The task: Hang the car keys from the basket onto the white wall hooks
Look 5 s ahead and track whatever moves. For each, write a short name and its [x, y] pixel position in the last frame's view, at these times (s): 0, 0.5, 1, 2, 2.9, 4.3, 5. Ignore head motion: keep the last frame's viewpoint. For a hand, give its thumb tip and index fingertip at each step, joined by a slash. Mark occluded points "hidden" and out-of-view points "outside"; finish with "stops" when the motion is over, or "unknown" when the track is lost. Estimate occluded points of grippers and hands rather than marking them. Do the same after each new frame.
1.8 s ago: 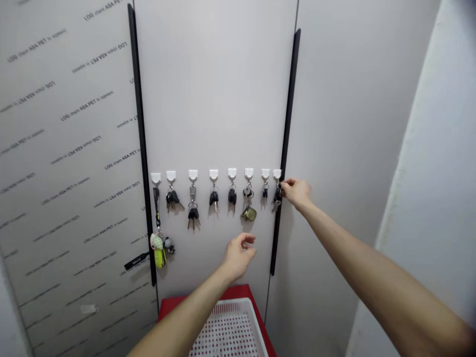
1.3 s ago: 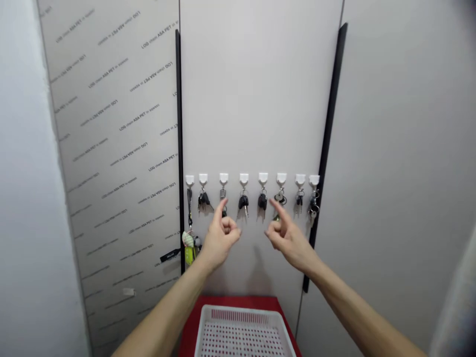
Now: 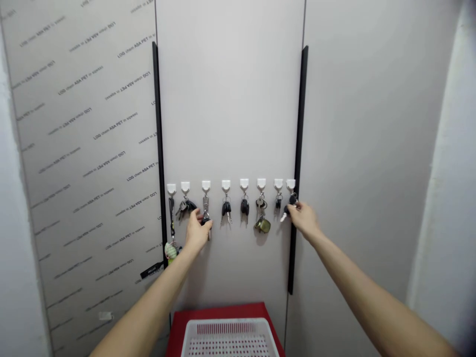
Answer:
black key with metal clip: [206, 215] [208, 207] [202, 201] [209, 349] [209, 349] hidden hidden
black oval-headed key bunch: [291, 202] [295, 201] [290, 218] hidden hidden hidden hidden
bunch of three black keys: [186, 206] [186, 206] [186, 206] [186, 206] [186, 206] [184, 202] [194, 310]
black car keys on ring: [245, 207] [245, 207] [245, 207] [245, 207] [245, 207] [215, 266] [229, 326]
black keys with silver loop: [226, 208] [226, 208] [226, 208] [224, 206] [221, 185] hidden hidden
left hand: [211, 221]/[201, 211] [206, 199]/[207, 202] [199, 196]/[199, 191] [226, 193]/[225, 189] [225, 184]/[226, 185] [184, 208]/[185, 199] [188, 270]/[194, 266]
right hand: [289, 205]/[290, 206] [288, 185]/[293, 196] [283, 199]/[285, 207] [262, 213]/[264, 212] unknown

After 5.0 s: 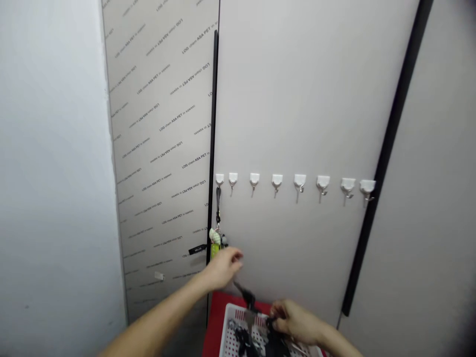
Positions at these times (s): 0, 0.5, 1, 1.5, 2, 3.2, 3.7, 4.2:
lanyard keychain with neon green charm: [216, 238] [218, 207] [252, 302] [259, 326] hidden [253, 335] [246, 319] [246, 331]
left hand: [237, 259]/[242, 256] [207, 168]/[214, 173] [246, 253]/[246, 258] [262, 312]/[258, 311] unknown
right hand: [280, 327]/[275, 326] outside outside outside [306, 298]/[312, 337] [288, 261]/[288, 298] [256, 324]/[257, 327] [261, 350]/[255, 341]

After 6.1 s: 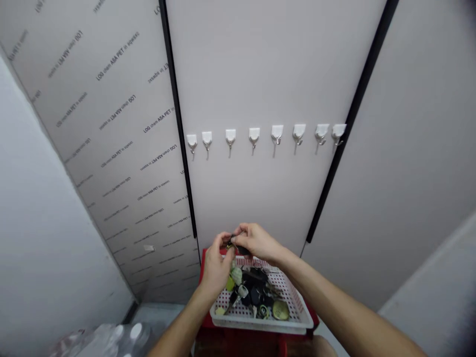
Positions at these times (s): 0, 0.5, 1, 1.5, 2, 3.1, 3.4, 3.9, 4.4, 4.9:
lanyard keychain with neon green charm: [235, 273] [211, 247] [192, 201] [196, 204] [201, 207] stops
black key with metal clip: hidden hidden hidden hidden hidden [244, 280] [239, 271] [215, 180] [212, 176] [208, 176]
left hand: [232, 250]/[232, 237] [219, 209]/[219, 209] [189, 158]/[192, 164] [193, 181]/[190, 175] [242, 290]/[244, 280] [241, 279]/[244, 275] [242, 260]/[245, 260] [211, 168]/[211, 165] [205, 167]/[206, 159] [237, 280]/[241, 269]
right hand: [232, 240]/[234, 238] [218, 192]/[220, 195] [191, 143]/[196, 149] [204, 179]/[205, 178] [249, 286]/[246, 277] [255, 274]/[253, 279] [243, 267]/[238, 269] [213, 168]/[212, 175] [209, 163]/[207, 168] [254, 271]/[250, 268]

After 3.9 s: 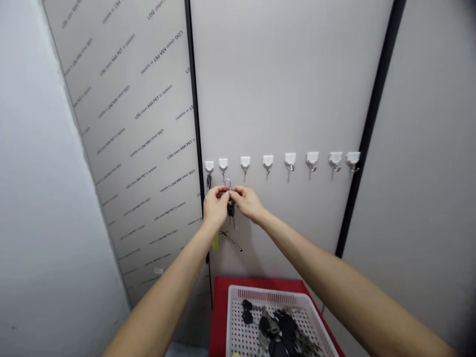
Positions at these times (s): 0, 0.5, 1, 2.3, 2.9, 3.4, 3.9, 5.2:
small black key pair: hidden hidden hidden [288, 289] [294, 294] [257, 229] [243, 180] [246, 183]
left hand: [228, 194]/[228, 190] [222, 192]/[223, 184] [255, 317]/[259, 304] unknown
right hand: [230, 193]/[229, 199] [225, 187]/[223, 192] [274, 309]/[269, 304] [297, 299]/[298, 295] [301, 291]/[312, 298] [262, 219]/[260, 221] [248, 170]/[246, 176] [288, 298]/[285, 302]

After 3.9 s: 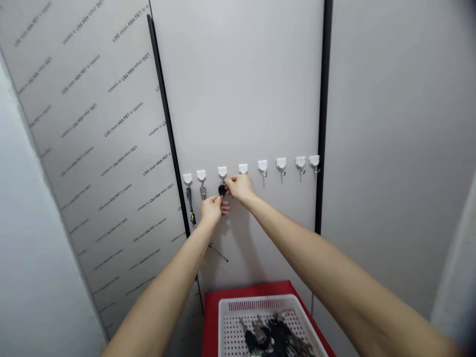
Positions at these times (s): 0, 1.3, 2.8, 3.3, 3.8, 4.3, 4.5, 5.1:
black oval-headed key bunch: hidden [275, 314] [248, 197] stops
bunch of three black keys: hidden hidden hidden hidden [274, 334] [266, 303] [274, 264] [264, 181]
left hand: [221, 198]/[226, 200] [259, 332]/[262, 324] [251, 250]/[250, 244] [257, 356]/[257, 337] [249, 339]/[255, 327] [266, 291]/[265, 280] [274, 256]/[271, 253] [264, 188]/[265, 182]
right hand: [225, 181]/[224, 187] [275, 304]/[273, 309] [261, 235]/[255, 234] [275, 346]/[267, 333] [282, 325]/[272, 315] [271, 295]/[268, 300] [278, 252]/[277, 259] [269, 173]/[266, 178]

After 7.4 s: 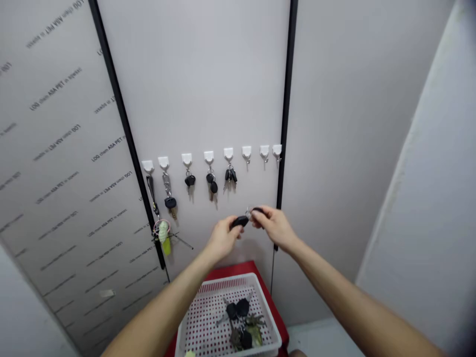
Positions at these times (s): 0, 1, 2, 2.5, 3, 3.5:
black car keys on ring: [246, 218] [247, 178] stops
black keys with silver loop: [237, 308] [237, 308] [233, 308] [254, 236] [264, 168] [264, 176]
left hand: [240, 229]/[245, 226] [233, 254]/[236, 249] [225, 310]/[228, 304] [260, 237]/[262, 236] [265, 175]/[265, 173] [243, 273]/[244, 261]
right hand: [253, 213]/[249, 216] [256, 234]/[252, 226] [240, 312]/[239, 311] [255, 225]/[256, 229] [268, 160]/[266, 160] [256, 256]/[248, 254]

